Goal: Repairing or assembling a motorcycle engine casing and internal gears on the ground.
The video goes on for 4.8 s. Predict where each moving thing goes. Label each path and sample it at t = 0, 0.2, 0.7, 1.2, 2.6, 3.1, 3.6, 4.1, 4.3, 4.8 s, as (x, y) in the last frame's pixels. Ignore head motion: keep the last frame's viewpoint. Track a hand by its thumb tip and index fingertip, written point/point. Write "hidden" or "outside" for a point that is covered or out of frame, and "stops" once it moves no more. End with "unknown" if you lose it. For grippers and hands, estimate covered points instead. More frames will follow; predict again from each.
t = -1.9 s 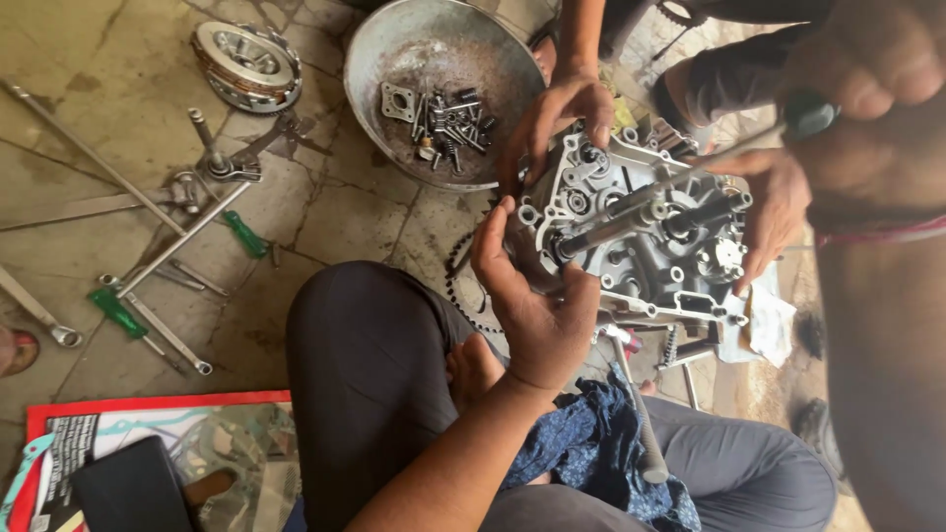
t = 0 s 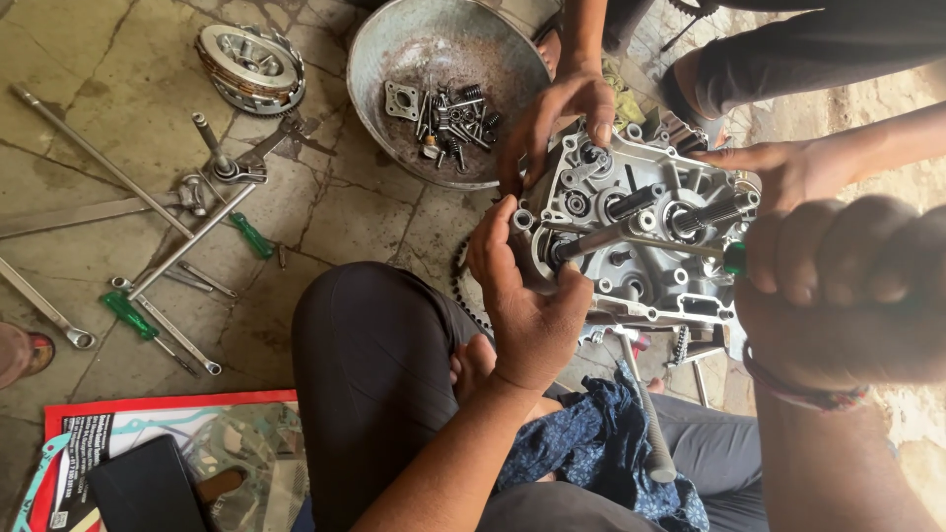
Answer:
long green-handled screwdriver: (717, 256) (719, 275) (709, 289) (702, 299) hidden (698, 165) (715, 250) (709, 275) (707, 284) (697, 284)
right hand: (777, 231)/(773, 251) (811, 183)/(803, 204) (858, 122)/(825, 154) (917, 392)/(837, 402) unknown

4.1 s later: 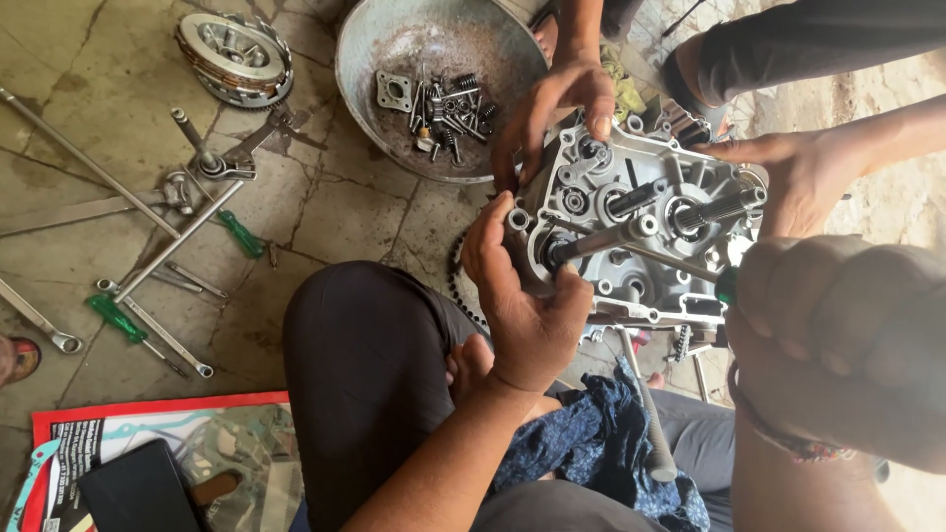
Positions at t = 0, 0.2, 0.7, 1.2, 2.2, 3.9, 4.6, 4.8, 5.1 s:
long green-handled screwdriver: (712, 278) (711, 287) (707, 294) (682, 300) (672, 301) (717, 218) (784, 198) (787, 177) (804, 144)
left hand: (565, 274)/(504, 201) (566, 275)/(506, 201) (565, 275)/(505, 201) (563, 273)/(503, 203) (564, 278)/(506, 206) (562, 276)/(507, 204) (656, 273)/(632, 183) (758, 220)/(769, 156) (822, 189)/(812, 156)
right hand: (820, 235)/(802, 179) (809, 254)/(815, 206) (785, 374)/(812, 370) (896, 369)/(824, 419) (806, 491)/(801, 486) (933, 178)/(934, 213) (873, 53)/(810, 22) (854, 71)/outside outside/(830, 55)

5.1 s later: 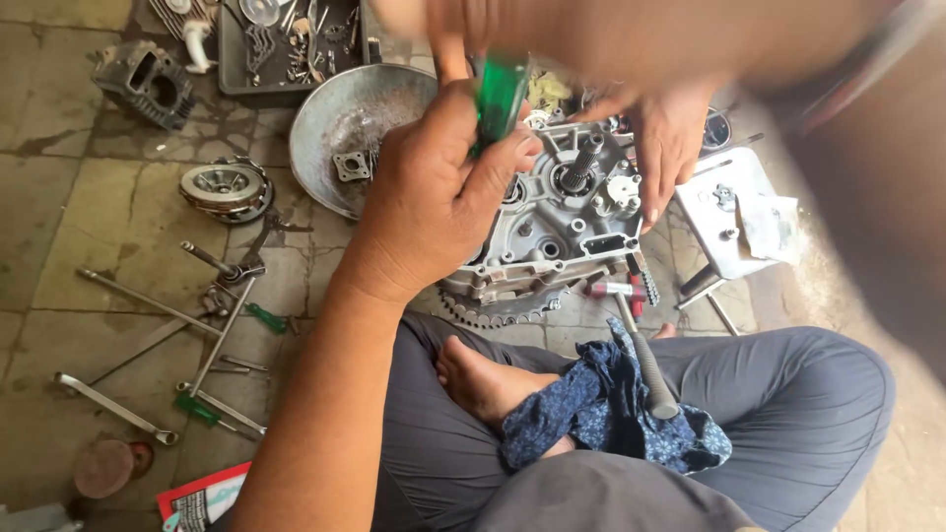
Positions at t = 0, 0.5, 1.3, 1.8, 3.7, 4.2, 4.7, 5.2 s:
long green-handled screwdriver: (497, 111) (480, 157) (478, 147) (477, 88) (503, 99) (497, 97) (501, 100) (470, 81)
red-faced mallet with grey grip: (641, 352) (641, 352) (641, 352) (641, 352) hidden hidden outside (712, 354)
left hand: (529, 137)/(516, 114) (528, 155)/(525, 164) (526, 133)/(529, 138) (541, 64)/(530, 73) (567, 98)/(523, 129) (566, 96)/(526, 121) (563, 90)/(527, 111) (540, 72)/(500, 105)
right hand: (400, 65)/(423, 65) (320, 90)/(429, 103) (299, 82)/(370, 72) (725, 101)/(771, 72) unknown

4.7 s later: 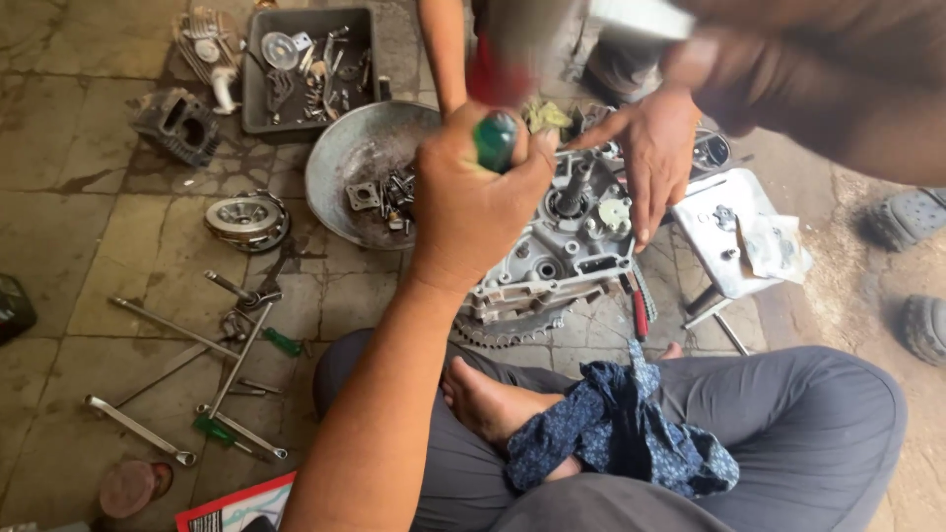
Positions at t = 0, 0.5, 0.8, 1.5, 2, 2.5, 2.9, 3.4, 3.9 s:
long green-handled screwdriver: (495, 143) (467, 128) (475, 130) (489, 124) (479, 158) (500, 118) (333, 164) (316, 323) hidden
red-faced mallet with grey grip: (650, 22) (724, 372) (695, 405) (605, 338) (591, 334) stops
left hand: (550, 131)/(518, 152) (529, 117)/(494, 147) (542, 114)/(504, 149) (545, 110)/(508, 135) (499, 124)/(467, 148) (561, 110)/(523, 136) (289, 71)/(309, 171) (326, 320)/(309, 317) (346, 306)/(327, 288)
right hand: (813, 37)/(707, 33) (740, 374)/(719, 363) (664, 367)/(665, 384) (597, 292)/(590, 284) (678, 303)/(669, 309) (704, 223)/(707, 223) (695, 222)/(703, 216) (762, 249)/(759, 244) (496, 206)/(484, 192)

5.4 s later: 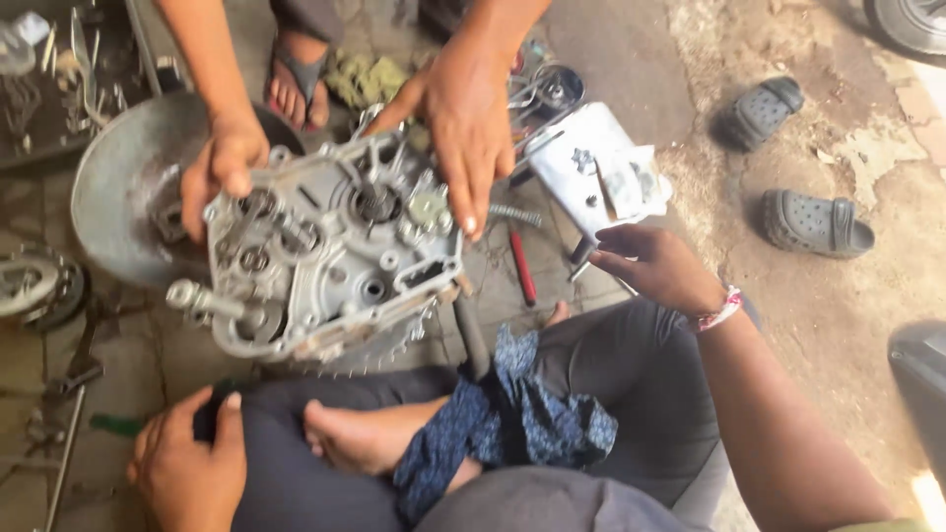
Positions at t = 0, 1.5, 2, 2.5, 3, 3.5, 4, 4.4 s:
red-handled circlip pliers: hidden hidden hidden hidden hidden (645, 267) (565, 306) (490, 239)
right hand: (599, 254)/(606, 234) (675, 379)/(674, 361) (652, 401)/(668, 380) (655, 411)/(665, 381) (755, 279)/(741, 256) (695, 210)/(658, 213) (627, 281)/(562, 217) (613, 179)/(504, 107)

